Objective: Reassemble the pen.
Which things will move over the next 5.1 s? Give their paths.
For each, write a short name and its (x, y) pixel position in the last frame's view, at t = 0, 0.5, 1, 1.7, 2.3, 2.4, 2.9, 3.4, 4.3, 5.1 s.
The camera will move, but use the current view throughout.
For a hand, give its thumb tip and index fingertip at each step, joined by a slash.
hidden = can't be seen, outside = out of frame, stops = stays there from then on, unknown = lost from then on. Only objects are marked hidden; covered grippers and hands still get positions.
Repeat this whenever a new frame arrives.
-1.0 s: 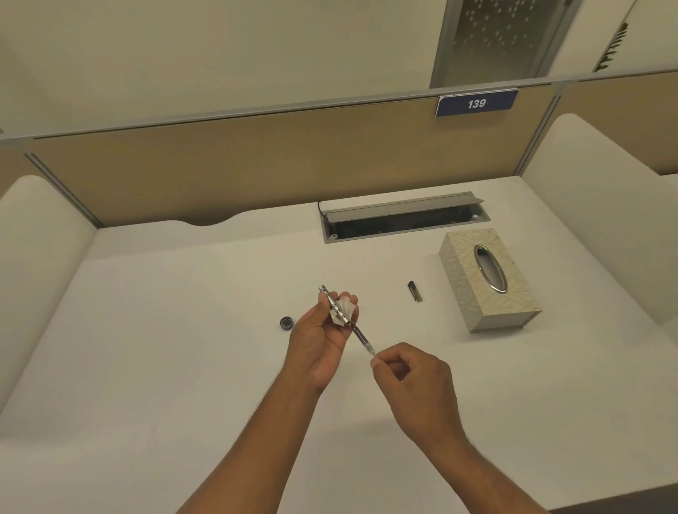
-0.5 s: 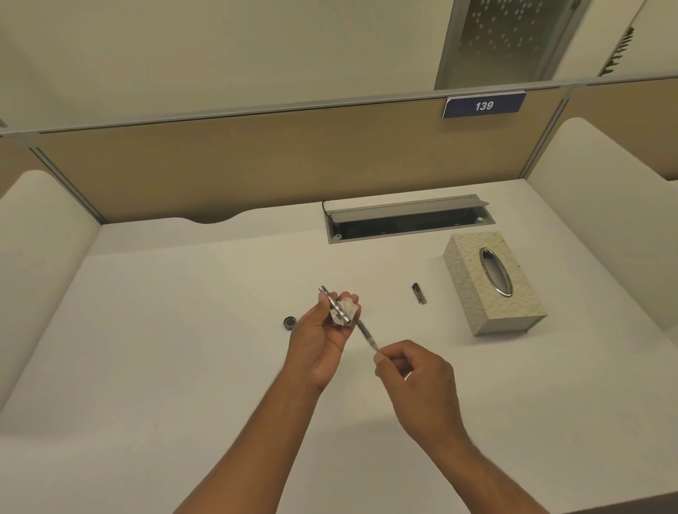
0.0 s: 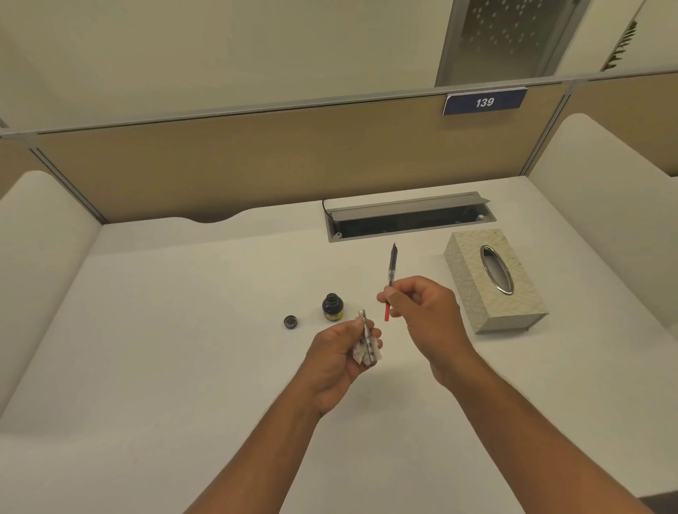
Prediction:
fountain pen nib section with ink converter: (391, 278) (378, 282) (382, 284) (365, 287) (356, 282) (355, 284) (346, 299) (349, 304) stops
patterned silver pen barrel: (367, 337) (377, 349) (379, 348) (373, 330) (370, 320) (368, 321) (367, 331) (369, 332) (374, 339) (370, 330)
crumpled white tissue: (364, 353) (369, 362) (370, 363) (365, 348) (351, 332) (346, 329) (349, 336) (351, 339) stops
left hand: (363, 323)/(377, 329) (371, 331)/(385, 337) (373, 330)/(387, 336) (366, 318)/(379, 319) (346, 293)/(365, 306) (340, 290)/(358, 295) (355, 303)/(363, 304) (356, 306)/(364, 307) stops
right hand: (389, 287)/(386, 291) (380, 285)/(376, 293) (381, 292)/(378, 299) (385, 300)/(384, 306) (373, 339)/(380, 337) (373, 343)/(380, 342) (381, 351)/(378, 353) (383, 348)/(379, 353) (371, 343)/(380, 348) (379, 341)/(377, 354)

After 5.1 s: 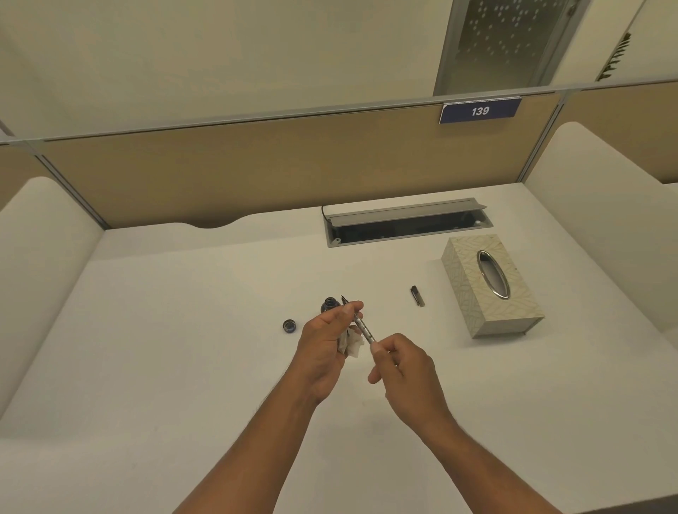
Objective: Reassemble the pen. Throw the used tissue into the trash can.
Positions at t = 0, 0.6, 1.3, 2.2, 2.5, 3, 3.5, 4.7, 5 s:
fountain pen nib section with ink converter: (349, 304) (351, 305) (354, 306) (379, 304) (393, 303) (397, 307) stops
patterned silver pen barrel: (367, 333) (373, 340) (365, 333) (386, 325) (400, 323) (402, 325) (401, 334) stops
crumpled white tissue: (352, 342) (354, 342) (353, 342) (352, 336) (349, 342) (352, 345) (359, 343) (503, 504) outside
left hand: (355, 309)/(366, 310) (357, 310)/(368, 311) (355, 309)/(369, 309) (360, 315)/(361, 310) (344, 337)/(348, 320) (347, 337)/(348, 322) (354, 334)/(355, 322) (503, 503)/(499, 483) outside
right hand: (376, 343)/(374, 357) (368, 346)/(381, 349) (376, 344)/(365, 361) (390, 337)/(389, 342) (402, 334)/(404, 339) (403, 333)/(409, 338) (365, 340)/(362, 347) (520, 509)/(512, 499) outside

